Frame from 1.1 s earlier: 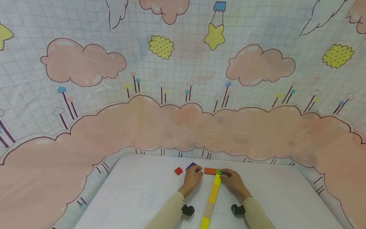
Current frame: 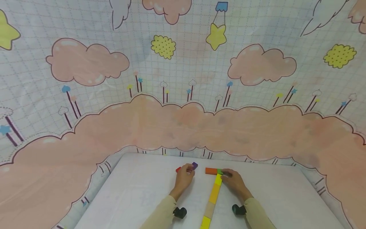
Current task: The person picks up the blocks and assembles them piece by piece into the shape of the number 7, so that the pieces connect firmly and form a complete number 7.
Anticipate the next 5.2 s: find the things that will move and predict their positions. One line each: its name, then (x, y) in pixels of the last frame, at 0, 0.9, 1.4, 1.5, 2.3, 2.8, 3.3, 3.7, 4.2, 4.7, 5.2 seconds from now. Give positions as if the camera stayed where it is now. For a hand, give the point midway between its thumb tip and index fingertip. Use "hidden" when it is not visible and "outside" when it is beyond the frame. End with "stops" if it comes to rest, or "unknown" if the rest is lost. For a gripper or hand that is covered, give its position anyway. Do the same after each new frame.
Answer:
left hand: (190, 169) (185, 170) (186, 171) (186, 170) (186, 168) (183, 169) (182, 168) (182, 167) (184, 168) (187, 168) (189, 167)

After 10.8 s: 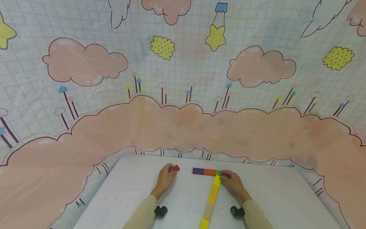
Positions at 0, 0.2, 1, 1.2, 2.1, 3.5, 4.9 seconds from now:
small red square block: (176, 169) (176, 169) (176, 169) (176, 168) (176, 169) (179, 170) (185, 171)
left hand: (172, 169) (172, 169) (171, 169) (171, 169) (171, 169) (173, 171) (180, 171)

